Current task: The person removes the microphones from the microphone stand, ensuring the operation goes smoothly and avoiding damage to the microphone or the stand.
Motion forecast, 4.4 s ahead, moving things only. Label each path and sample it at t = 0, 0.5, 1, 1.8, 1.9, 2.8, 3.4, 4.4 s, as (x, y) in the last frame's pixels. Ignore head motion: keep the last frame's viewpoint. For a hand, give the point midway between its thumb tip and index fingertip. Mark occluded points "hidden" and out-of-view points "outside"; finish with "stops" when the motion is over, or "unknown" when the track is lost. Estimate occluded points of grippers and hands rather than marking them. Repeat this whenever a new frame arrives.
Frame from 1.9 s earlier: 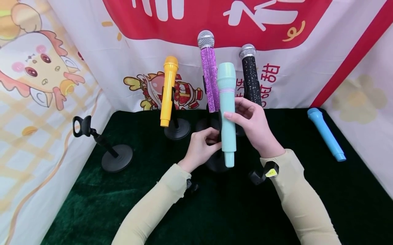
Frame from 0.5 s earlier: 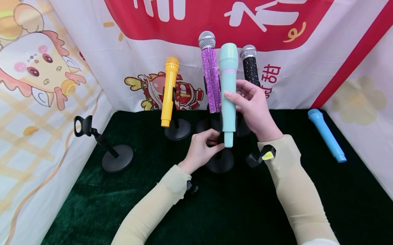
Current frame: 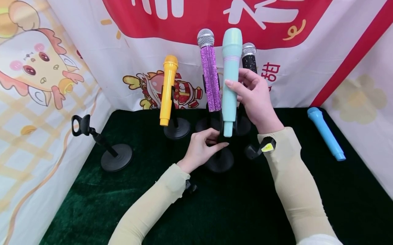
mint green microphone: (230, 82) (227, 86) (226, 87) (227, 76) (227, 72) (256, 68) (284, 89) (305, 122)
right hand: (226, 77) (223, 83) (224, 95) (224, 88) (225, 83) (251, 80) (277, 98) (300, 125)

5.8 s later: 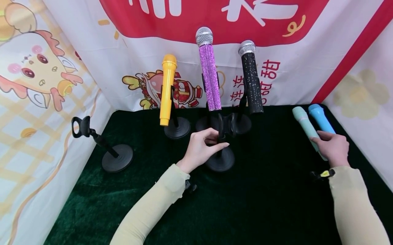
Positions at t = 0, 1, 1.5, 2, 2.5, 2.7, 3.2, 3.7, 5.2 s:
black microphone stand with flared clip: hidden (224, 142) (223, 142) (224, 142) (223, 142) (223, 142) (223, 141) (224, 141) (217, 147)
right hand: (311, 133) (311, 118) (282, 108) (243, 127) (224, 126) (220, 122) (218, 121) (218, 123) (222, 130)

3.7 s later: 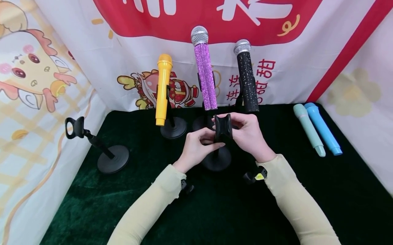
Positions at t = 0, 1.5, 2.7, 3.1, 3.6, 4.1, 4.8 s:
black microphone stand with flared clip: (220, 141) (213, 146) (162, 146) (145, 139) (135, 129) (124, 117) (118, 117)
left hand: (217, 139) (211, 139) (160, 137) (144, 129) (133, 118) (121, 109) (113, 108)
right hand: (214, 122) (218, 130) (195, 132) (187, 130) (173, 118) (163, 105) (164, 107)

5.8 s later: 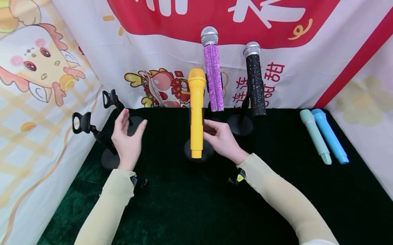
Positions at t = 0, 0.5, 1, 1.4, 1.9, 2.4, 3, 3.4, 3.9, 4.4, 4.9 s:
yellow microphone: (196, 113) (209, 122) (225, 127) (233, 129) (234, 130) (234, 131) (234, 130) (234, 131) (234, 131) (230, 126) (227, 126)
black microphone stand with straight clip: (198, 137) (209, 143) (221, 147) (227, 149) (228, 151) (229, 151) (229, 150) (228, 151) (228, 151) (223, 148) (222, 148)
left hand: (133, 115) (173, 127) (200, 143) (209, 146) (215, 146) (226, 145) (228, 146) (228, 146) (228, 145) (224, 141) (221, 142)
right hand: (194, 127) (205, 135) (220, 142) (226, 143) (229, 142) (242, 126) (237, 116) (232, 116) (230, 114) (227, 111) (225, 110)

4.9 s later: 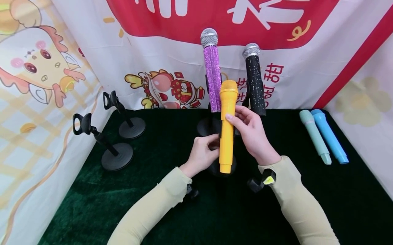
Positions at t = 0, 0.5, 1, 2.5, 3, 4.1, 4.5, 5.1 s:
yellow microphone: (227, 127) (227, 122) (228, 119) (228, 106) (228, 102) stops
right hand: (225, 110) (224, 107) (225, 104) (225, 91) (225, 87) (224, 104) stops

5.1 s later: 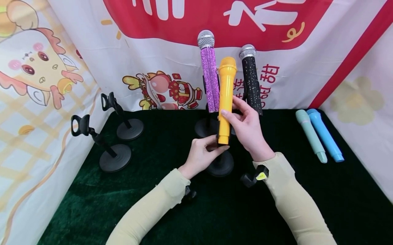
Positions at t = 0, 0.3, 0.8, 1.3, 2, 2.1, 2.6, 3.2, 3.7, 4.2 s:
yellow microphone: (226, 100) (227, 97) (226, 92) (237, 75) (262, 72) (266, 73) (280, 77) (290, 93) (290, 112) (292, 124)
right hand: (221, 103) (221, 100) (221, 95) (233, 81) (256, 78) (259, 79) (274, 84) (286, 98) (287, 115) (289, 126)

